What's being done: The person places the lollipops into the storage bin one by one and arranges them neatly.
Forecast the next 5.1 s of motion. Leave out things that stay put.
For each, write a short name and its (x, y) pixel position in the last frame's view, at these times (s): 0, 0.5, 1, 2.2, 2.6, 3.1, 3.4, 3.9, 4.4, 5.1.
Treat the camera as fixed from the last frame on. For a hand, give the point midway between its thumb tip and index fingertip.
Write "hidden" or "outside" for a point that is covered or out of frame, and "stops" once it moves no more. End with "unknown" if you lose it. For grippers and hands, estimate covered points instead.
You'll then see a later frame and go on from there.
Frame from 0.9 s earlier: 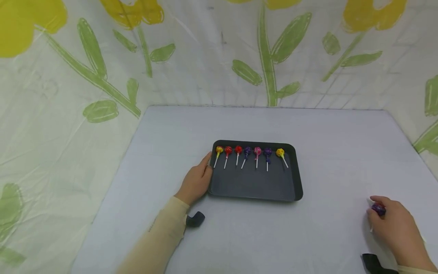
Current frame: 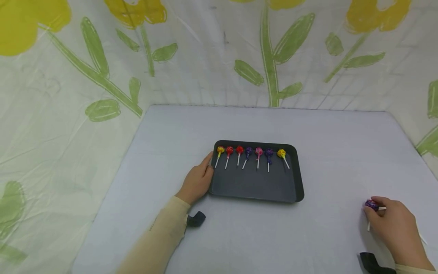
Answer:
purple lollipop: (371, 207) (361, 201) (349, 197) (314, 183) (296, 181) (277, 179) (265, 177) (245, 175) (230, 173) (220, 174)
right hand: (368, 206) (358, 198) (345, 193) (310, 181) (292, 178) (272, 177) (261, 174) (241, 172) (226, 171) (217, 173)

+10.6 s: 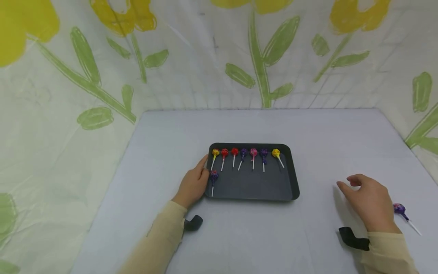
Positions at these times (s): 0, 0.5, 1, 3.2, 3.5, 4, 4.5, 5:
purple lollipop: (402, 212) hidden hidden (391, 205) (381, 199) (361, 192) (342, 185) (326, 181)
right hand: (342, 183) (364, 188) (381, 199) (394, 208) (384, 203) (362, 191) (342, 184) (325, 180)

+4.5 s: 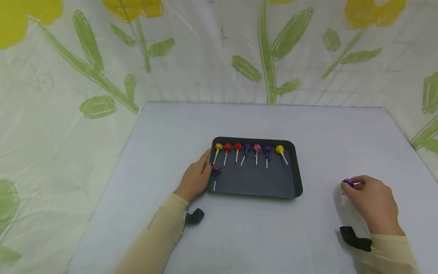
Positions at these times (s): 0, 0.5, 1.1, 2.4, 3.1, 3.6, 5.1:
purple lollipop: (347, 185) (332, 180) (317, 175) (275, 172) (260, 174) (252, 174) hidden
right hand: (345, 183) (329, 179) (313, 174) (273, 171) (258, 173) (249, 173) unknown

